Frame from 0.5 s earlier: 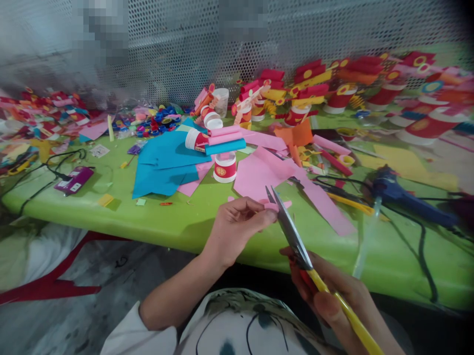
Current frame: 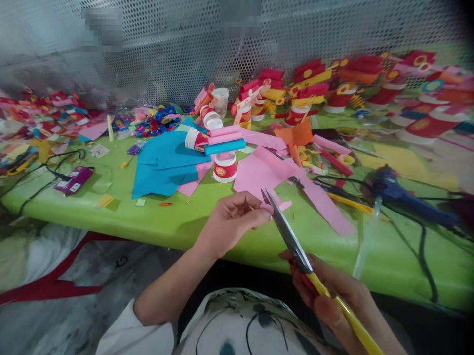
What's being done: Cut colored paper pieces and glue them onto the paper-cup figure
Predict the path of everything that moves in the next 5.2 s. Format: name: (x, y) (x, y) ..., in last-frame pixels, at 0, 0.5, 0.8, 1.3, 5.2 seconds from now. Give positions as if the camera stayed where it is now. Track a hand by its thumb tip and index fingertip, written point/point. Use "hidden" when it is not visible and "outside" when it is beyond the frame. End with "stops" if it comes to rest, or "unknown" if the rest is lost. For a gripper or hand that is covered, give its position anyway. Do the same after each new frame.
scissors with yellow and red handles: (307, 268) (309, 262) (330, 239) (341, 230) hidden
small pink paper piece: (267, 208) (258, 211) (279, 253) (285, 238) (263, 213)
left hand: (278, 211)/(265, 216) (275, 220)/(251, 219) (281, 270)/(274, 261) (291, 246)/(276, 242) (271, 219)/(263, 220)
right hand: (316, 305)/(280, 258) (306, 286)/(284, 249) (284, 257)/(293, 231) (288, 231)/(300, 222) unknown

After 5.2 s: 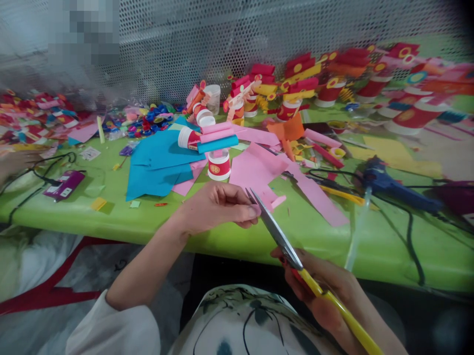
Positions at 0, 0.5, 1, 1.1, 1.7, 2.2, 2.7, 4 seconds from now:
scissors with yellow and red handles: hidden hidden (297, 271) (298, 268) (301, 230) (289, 212) (284, 201) (271, 189)
small pink paper piece: (256, 209) (253, 211) (248, 212) (248, 211) (209, 193) hidden hidden hidden
left hand: (264, 214)/(256, 216) (260, 217)/(253, 218) (256, 219)/(247, 221) (255, 217)/(246, 218) (214, 193)/(208, 201) (228, 195)/(218, 201) (231, 196)/(228, 192) (213, 192)/(224, 194)

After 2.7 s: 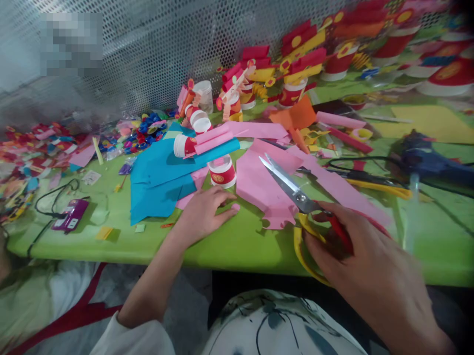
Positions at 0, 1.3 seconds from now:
scissors with yellow and red handles: (305, 206) (285, 191)
left hand: (241, 208)/(236, 202) (219, 203)/(232, 204)
right hand: (314, 226)/(316, 204) (291, 207)/(290, 190)

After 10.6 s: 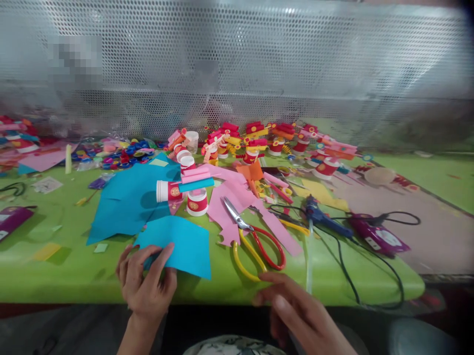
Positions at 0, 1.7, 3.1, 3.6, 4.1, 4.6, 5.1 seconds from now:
scissors with yellow and red handles: (247, 232) (247, 232) (247, 232) (247, 232) (244, 224) (254, 219) (291, 222)
blue paper sheet with notched edge: (176, 246) (163, 272) (189, 264) (184, 269) (184, 277) (185, 280) (219, 287)
left hand: (162, 257)/(174, 245) (171, 292)/(185, 288) (180, 261)/(162, 250) (177, 262)/(163, 250) (182, 269)/(173, 256) (184, 268)/(174, 254) (217, 278)/(210, 259)
right hand: (278, 292)/(262, 280) (205, 282)/(206, 281) (224, 296)/(222, 297) (235, 275)/(233, 279) (256, 244)/(257, 240) (265, 239)/(267, 243) (287, 239)/(290, 230)

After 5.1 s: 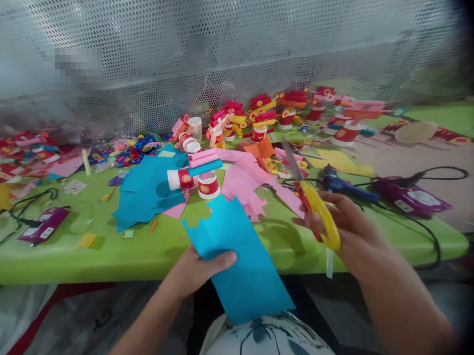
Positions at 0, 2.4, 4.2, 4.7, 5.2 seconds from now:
scissors with yellow and red handles: (307, 192) (364, 223) hidden hidden (307, 234)
blue paper sheet with notched edge: (238, 259) (287, 189) (211, 177) (230, 202) hidden
left hand: (235, 251)/(227, 236) (311, 233)/(289, 234) (265, 172)/(257, 177) (265, 180)/(274, 193) unknown
right hand: (303, 209)/(306, 202) (294, 219)/(313, 211) unknown

